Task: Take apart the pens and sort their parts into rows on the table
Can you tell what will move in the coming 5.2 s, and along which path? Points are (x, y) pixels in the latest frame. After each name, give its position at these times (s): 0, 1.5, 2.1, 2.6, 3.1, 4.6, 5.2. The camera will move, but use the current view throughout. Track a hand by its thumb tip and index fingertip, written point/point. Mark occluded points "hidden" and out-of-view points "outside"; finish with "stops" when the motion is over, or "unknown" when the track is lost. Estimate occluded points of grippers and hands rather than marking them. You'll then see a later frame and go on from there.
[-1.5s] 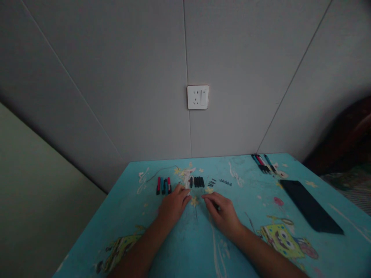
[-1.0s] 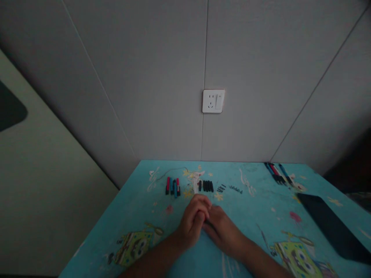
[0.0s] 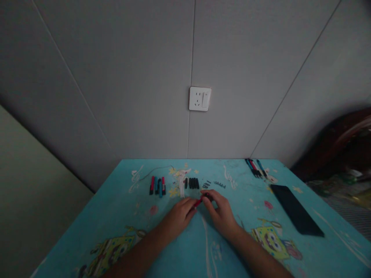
red pen barrel: (199, 202) (161, 186) (165, 187) stops
left hand: (197, 209)/(201, 205) (164, 181)/(166, 179) (185, 198)/(188, 191) (170, 190)/(172, 188) (167, 194)/(167, 189) (186, 206)/(192, 202) (188, 205)/(191, 204)
right hand: (205, 199)/(201, 194) (170, 189)/(171, 186) (197, 192)/(196, 193) (242, 184)/(241, 185) (237, 184)/(237, 184) (255, 175)/(257, 175) (256, 175)/(257, 177)

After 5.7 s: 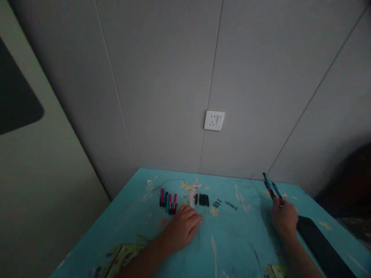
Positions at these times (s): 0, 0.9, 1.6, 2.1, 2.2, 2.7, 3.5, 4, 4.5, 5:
blue pen barrel: (269, 188) (206, 230) (202, 230) (201, 227) (201, 229) (202, 228) (202, 227) stops
small pen tip cone: hidden hidden hidden hidden hidden (213, 227) (212, 228) (243, 211) stops
left hand: (198, 224)/(204, 222) (203, 234)/(200, 234) (202, 235)/(197, 234) (200, 233)/(195, 230) (201, 234)/(197, 230) (201, 233)/(196, 233) (201, 232)/(196, 233) (200, 229)/(198, 225) (200, 230)/(197, 229) (201, 231)/(200, 229)
right hand: (274, 198)/(274, 201) (212, 228)/(213, 233) (211, 232)/(211, 235) (211, 231)/(207, 227) (213, 228)/(210, 234) (212, 231)/(208, 221) (211, 231)/(208, 228) (242, 212)/(240, 209) (242, 214)/(240, 208) (241, 211)/(239, 206)

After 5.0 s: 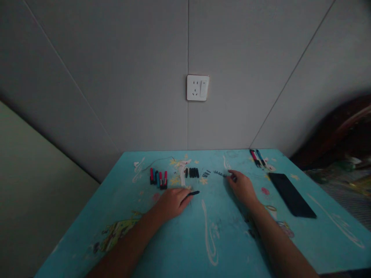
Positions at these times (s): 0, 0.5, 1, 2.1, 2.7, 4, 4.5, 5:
black pen grip: hidden hidden (199, 195) (201, 196) (212, 189) (202, 193) (213, 191) (215, 185)
left hand: (191, 198)/(191, 196) (193, 200)/(191, 199) (191, 198)/(189, 199) (192, 199)/(193, 196) (188, 195)/(192, 192) (195, 196)/(198, 192) (191, 193)/(193, 191) (192, 193)/(194, 190)
right hand: (227, 177)/(226, 173) (199, 198)/(198, 201) (200, 200)/(199, 192) (199, 199)/(196, 194) (209, 191)/(205, 188) (200, 197)/(196, 188) (207, 190)/(202, 186) (209, 183)/(207, 183)

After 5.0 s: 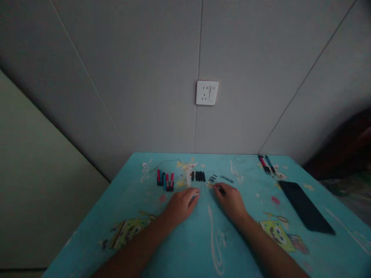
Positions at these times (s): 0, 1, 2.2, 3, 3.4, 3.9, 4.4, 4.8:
black pen grip: (222, 191) (218, 185) (203, 196) (206, 194) (202, 191) (205, 186) (205, 175) (205, 175)
left hand: (198, 197)/(201, 194) (199, 201)/(201, 201) (199, 199)/(201, 194) (201, 201)/(200, 200) (196, 194)/(198, 193) (196, 194)/(197, 192) (195, 195)/(196, 191) (192, 191)/(194, 186)
right hand: (216, 188)/(213, 188) (215, 181)/(214, 181) (204, 201)/(201, 184) (206, 198)/(202, 191) (208, 195)/(203, 189) (210, 191)/(207, 184) (209, 177)/(208, 175) (207, 180)/(205, 179)

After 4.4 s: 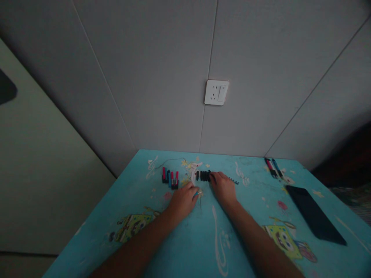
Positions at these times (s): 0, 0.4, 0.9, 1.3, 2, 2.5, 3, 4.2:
white pen refill: hidden hidden hidden (204, 189) (192, 177) (186, 176) (187, 177) (191, 174)
left hand: (199, 194)/(200, 190) (197, 190)/(199, 185) (203, 198)/(205, 182) (202, 196)/(207, 190) (189, 184)/(187, 188) (183, 182)/(177, 187) (187, 183)/(180, 187) (195, 193)/(194, 185)
right hand: (213, 177)/(212, 175) (211, 180)/(209, 179) (204, 193)/(201, 194) (208, 189)/(205, 191) (214, 184)/(210, 186) (211, 188)/(206, 189) (210, 189)/(206, 191) (209, 189)/(206, 193)

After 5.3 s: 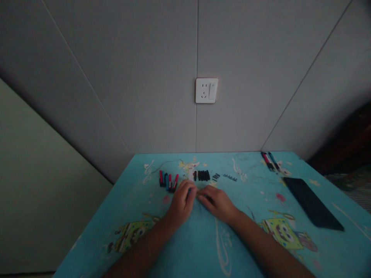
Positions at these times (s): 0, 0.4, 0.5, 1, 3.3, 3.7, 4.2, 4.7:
blue pen barrel: hidden hidden (193, 193) (205, 189) (181, 182) (177, 187) (183, 185) (174, 179)
left hand: (194, 189)/(197, 192) (193, 193)/(197, 196) (193, 191)/(197, 191) (203, 197)/(206, 192) (172, 180)/(178, 177) (172, 180)/(177, 177) (185, 190)/(188, 181) (177, 184)/(179, 176)
right hand: (201, 199)/(198, 197) (196, 209)/(193, 207) (202, 200)/(197, 198) (212, 185)/(210, 183) unknown

